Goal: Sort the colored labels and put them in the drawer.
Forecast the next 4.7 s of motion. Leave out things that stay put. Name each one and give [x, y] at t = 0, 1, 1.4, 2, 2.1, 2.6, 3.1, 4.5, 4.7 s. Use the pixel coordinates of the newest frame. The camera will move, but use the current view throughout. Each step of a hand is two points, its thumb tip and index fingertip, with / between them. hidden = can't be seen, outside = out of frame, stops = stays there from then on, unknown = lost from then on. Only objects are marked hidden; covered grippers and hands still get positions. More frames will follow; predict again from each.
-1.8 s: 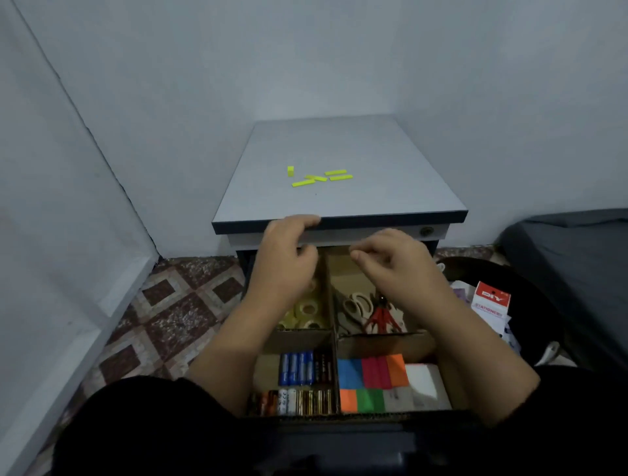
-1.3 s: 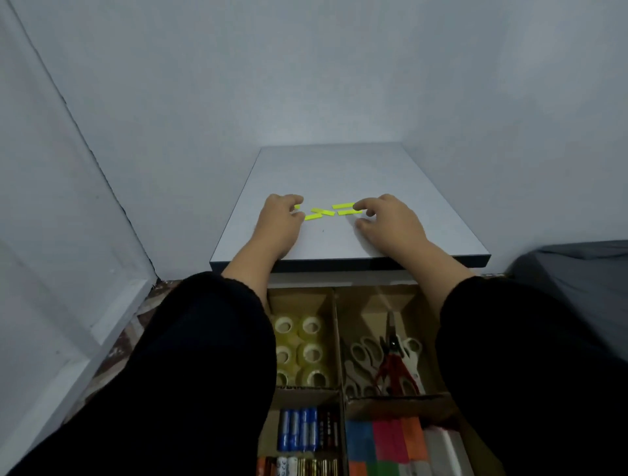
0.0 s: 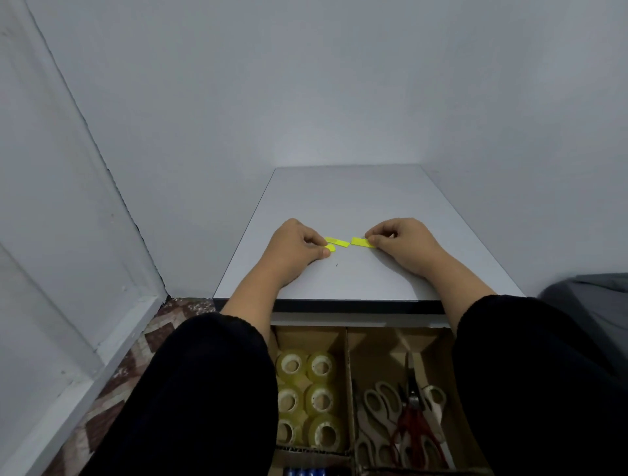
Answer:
yellow label strip: [363, 241] [367, 261] [432, 399] hidden hidden hidden hidden hidden hidden
yellow label strip: [329, 247] [344, 263] [373, 389] [354, 436] [360, 446] hidden hidden hidden hidden
yellow label strip: [366, 244] [366, 261] [434, 393] hidden hidden hidden hidden hidden hidden
yellow label strip: [329, 249] [343, 260] [370, 373] [352, 417] [358, 425] hidden hidden hidden hidden
yellow label strip: [338, 242] [343, 259] [369, 367] [351, 411] [357, 418] hidden hidden hidden hidden
left hand: [330, 248]/[326, 245] [342, 262]/[341, 259] [366, 377]/[369, 367] [352, 419]/[353, 409] [359, 424]/[361, 416] outside outside outside outside
right hand: [371, 237]/[365, 240] [378, 252]/[371, 253] [429, 379]/[430, 390] outside outside outside outside outside outside

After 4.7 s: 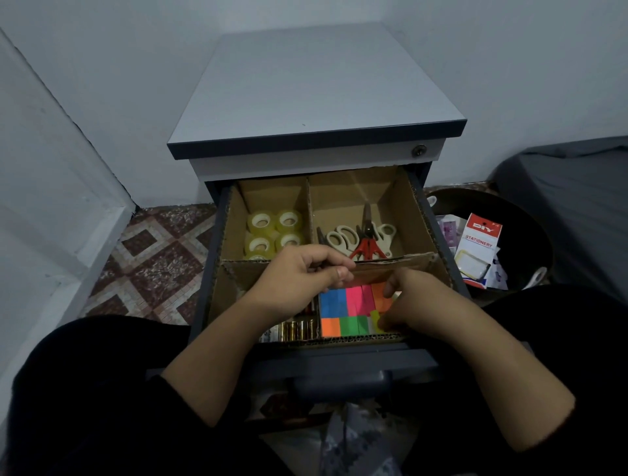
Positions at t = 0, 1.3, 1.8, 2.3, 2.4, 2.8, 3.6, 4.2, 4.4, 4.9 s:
right hand: [377, 327]/[380, 297] [376, 324]/[369, 311] [374, 324]/[370, 310] [412, 295]/[407, 292] [411, 293]/[412, 299] [409, 292]/[405, 298] [405, 291]/[396, 300] [386, 318]/[382, 301] [387, 321]/[382, 311] [400, 303]/[394, 300]

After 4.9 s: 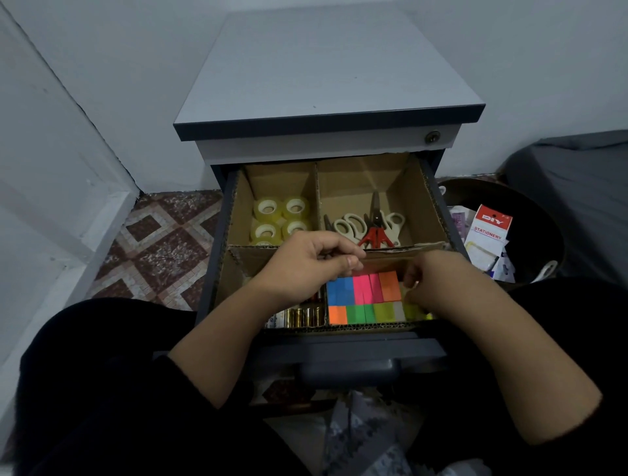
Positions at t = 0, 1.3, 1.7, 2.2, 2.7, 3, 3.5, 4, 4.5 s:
right hand: [409, 293]/[403, 290] [402, 309]/[401, 298] [404, 305]/[403, 298] [417, 286]/[417, 293] [412, 282]/[412, 288] [416, 282]/[413, 288] [417, 285]/[409, 288] [381, 302]/[380, 303] [388, 312]/[379, 303]

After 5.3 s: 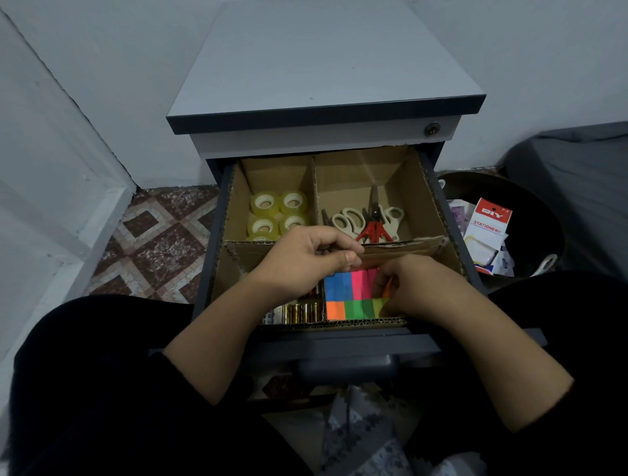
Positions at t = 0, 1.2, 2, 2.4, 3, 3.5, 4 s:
left hand: [352, 257]/[365, 251] [351, 256]/[365, 252] [352, 255]/[366, 252] [379, 285]/[412, 284] [370, 290]/[400, 291] [373, 290]/[402, 290] [372, 282]/[391, 269]
right hand: [383, 305]/[377, 300] [416, 278]/[415, 286] [403, 302]/[401, 297] [402, 305]/[402, 292] [397, 310]/[390, 293] [396, 311]/[392, 293] [401, 271]/[411, 286]

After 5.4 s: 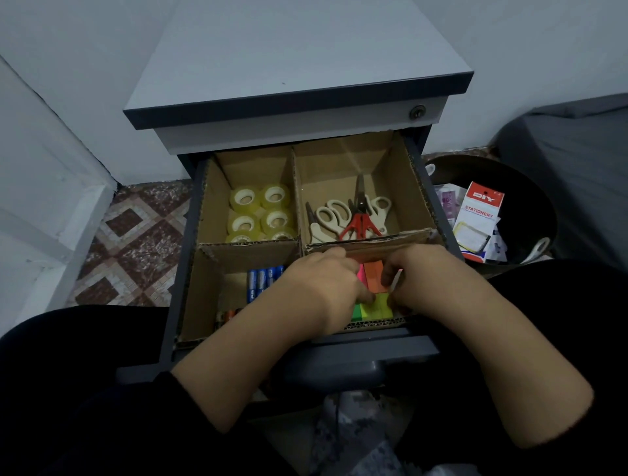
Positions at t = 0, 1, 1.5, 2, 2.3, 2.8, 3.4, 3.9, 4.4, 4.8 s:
left hand: [357, 281]/[387, 277] [351, 282]/[359, 272] [349, 284]/[369, 278] [351, 287]/[381, 287] [341, 289]/[365, 288] [340, 286]/[358, 283] [341, 284]/[351, 272] [335, 283]/[345, 277] [343, 290]/[349, 285] [343, 291]/[349, 286]
right hand: [396, 296]/[379, 286] [378, 272]/[361, 266] [382, 276]/[368, 277] [375, 293]/[360, 298] [378, 293]/[357, 296] [371, 288]/[350, 285] [367, 285]/[345, 269] [369, 285]/[346, 271] [366, 296]/[341, 294] [368, 298]/[343, 299]

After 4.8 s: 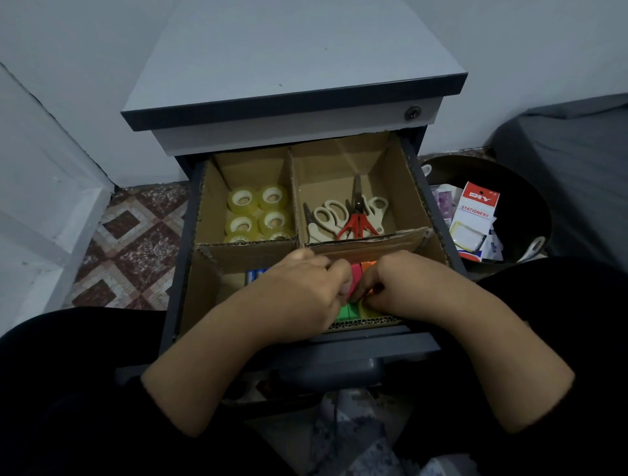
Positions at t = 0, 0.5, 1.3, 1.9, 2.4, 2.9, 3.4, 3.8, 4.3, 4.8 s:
left hand: [341, 290]/[347, 285] [284, 235]/[306, 240] [284, 232]/[303, 236] [285, 233]/[305, 238] [283, 235]/[304, 241] [286, 236]/[307, 241] [286, 238]/[307, 244] [285, 235]/[305, 244] [287, 239]/[306, 245] [286, 249]/[299, 256]
right hand: [365, 297]/[341, 298] [348, 287]/[330, 277] [334, 285]/[309, 274] [334, 289]/[311, 287] [342, 290]/[324, 295] [343, 306]/[345, 289] [339, 309]/[338, 299] [361, 299]/[355, 294] [345, 309]/[342, 297] [350, 296]/[351, 294]

